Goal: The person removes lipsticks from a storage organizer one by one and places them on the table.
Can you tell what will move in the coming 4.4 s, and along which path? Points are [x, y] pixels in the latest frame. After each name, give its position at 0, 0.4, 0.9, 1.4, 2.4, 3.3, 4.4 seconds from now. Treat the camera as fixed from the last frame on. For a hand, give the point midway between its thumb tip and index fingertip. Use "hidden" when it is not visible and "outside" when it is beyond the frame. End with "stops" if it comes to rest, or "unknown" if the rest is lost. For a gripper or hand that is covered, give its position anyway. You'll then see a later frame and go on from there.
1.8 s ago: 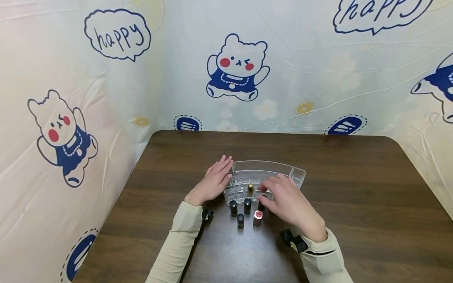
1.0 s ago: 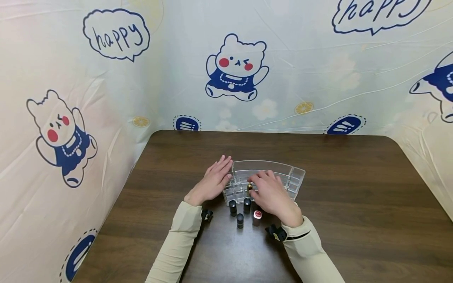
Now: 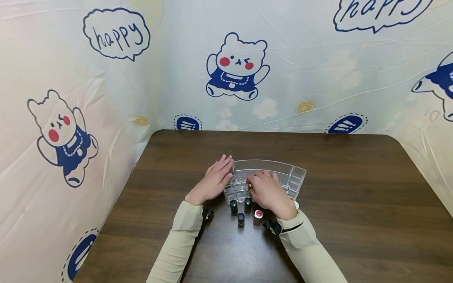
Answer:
gold lipstick tube: [250, 189] [250, 188] [250, 188] [251, 188] [253, 187] [263, 182] [275, 181]
right hand: [244, 189] [244, 189] [245, 189] [246, 189] [247, 189] [256, 181] [270, 179]

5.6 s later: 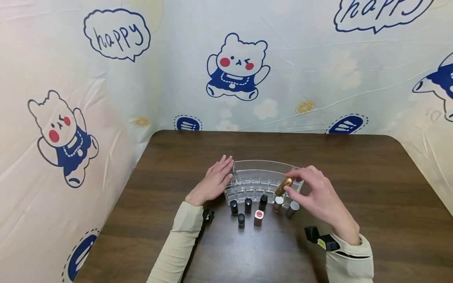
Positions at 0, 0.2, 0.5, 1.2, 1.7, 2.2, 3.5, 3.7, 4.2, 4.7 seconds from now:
gold lipstick tube: [284, 186] [285, 189] [284, 194] [283, 206] [281, 210] [279, 212] [277, 218] stops
right hand: [280, 185] [282, 187] [281, 195] [280, 207] [277, 210] [274, 214] [271, 219] stops

